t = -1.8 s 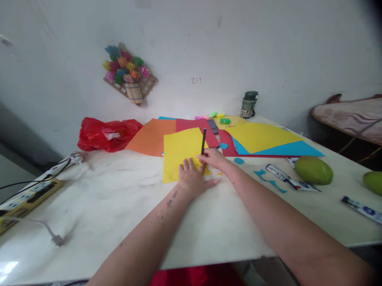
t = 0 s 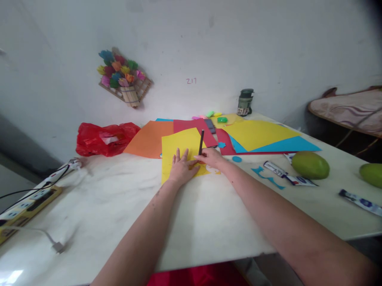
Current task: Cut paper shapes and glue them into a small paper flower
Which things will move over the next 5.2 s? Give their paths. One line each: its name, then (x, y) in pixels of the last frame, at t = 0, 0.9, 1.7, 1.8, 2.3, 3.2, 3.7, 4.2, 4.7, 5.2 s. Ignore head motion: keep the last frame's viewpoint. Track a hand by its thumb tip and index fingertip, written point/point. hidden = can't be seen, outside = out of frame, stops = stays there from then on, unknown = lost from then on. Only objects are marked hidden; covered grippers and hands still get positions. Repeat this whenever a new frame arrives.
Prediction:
black pencil: (201, 143) (201, 142) (202, 143) (202, 143) (203, 143) (203, 142) (204, 142) (211, 141) (210, 143) (216, 141)
right hand: (195, 157)/(200, 160) (196, 158)/(199, 159) (198, 158)/(202, 159) (198, 158)/(202, 159) (200, 158)/(202, 159) (201, 158)/(204, 160) (202, 158)/(205, 159) (203, 155)/(205, 157) (203, 158)/(205, 159) (206, 151)/(206, 151)

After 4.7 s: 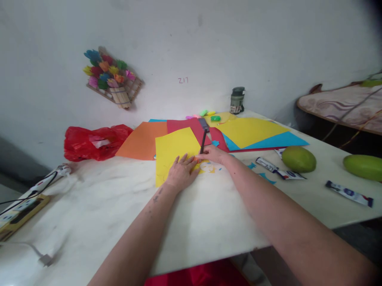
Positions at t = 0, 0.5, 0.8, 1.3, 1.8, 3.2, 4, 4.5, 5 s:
right hand: (197, 158)/(199, 159) (199, 150)/(199, 151) (198, 151)/(198, 153) stops

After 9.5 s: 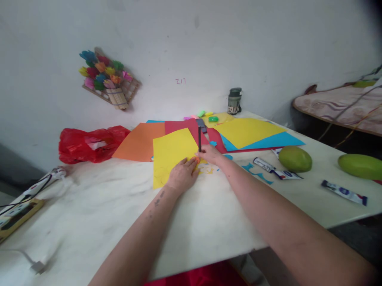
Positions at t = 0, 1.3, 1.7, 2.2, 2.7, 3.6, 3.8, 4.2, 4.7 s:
black pencil: (199, 140) (199, 141) (199, 142) (199, 142) (199, 142) (206, 138) (207, 139) (203, 143) (208, 148)
left hand: (198, 169)/(198, 160) (198, 169)/(199, 161) (198, 169)/(199, 161) (198, 169)/(199, 162) (198, 169)/(199, 161) (194, 167)/(196, 167) (192, 165)/(190, 161) (192, 166)/(187, 163) (189, 157)/(185, 159)
right hand: (197, 154)/(200, 156) (194, 156)/(197, 157) (194, 157)/(196, 157) (194, 157)/(196, 158) (195, 157)/(196, 158) (196, 149)/(197, 152) (197, 147)/(197, 150) (196, 149)/(195, 151) (194, 150)/(193, 151)

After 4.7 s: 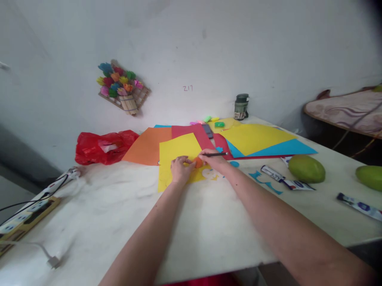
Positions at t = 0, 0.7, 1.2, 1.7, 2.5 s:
small orange paper circle: (199, 162) (206, 152) (206, 152) (206, 152) (200, 150)
left hand: (195, 163)/(191, 164) (165, 158)/(156, 157) (164, 159)/(155, 159) (160, 158)/(152, 158) (156, 156)/(153, 158)
right hand: (200, 156)/(199, 157) (207, 148)/(208, 152) unknown

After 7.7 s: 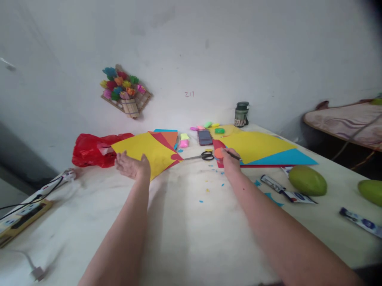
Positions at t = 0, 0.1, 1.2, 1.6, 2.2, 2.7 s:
black pencil: (232, 155) (232, 155) (242, 152) (221, 158) hidden hidden
small orange paper circle: (219, 153) (217, 154) (226, 147) (207, 162) (188, 172) hidden
left hand: (148, 153)/(135, 149) (154, 152)/(144, 149) (210, 150)/(209, 151) (207, 156)/(207, 160) (188, 169)/(184, 168) (195, 168)/(199, 163)
right hand: (221, 149)/(222, 151) (219, 149)/(219, 152) (227, 143)/(228, 145) (208, 157)/(209, 160) unknown

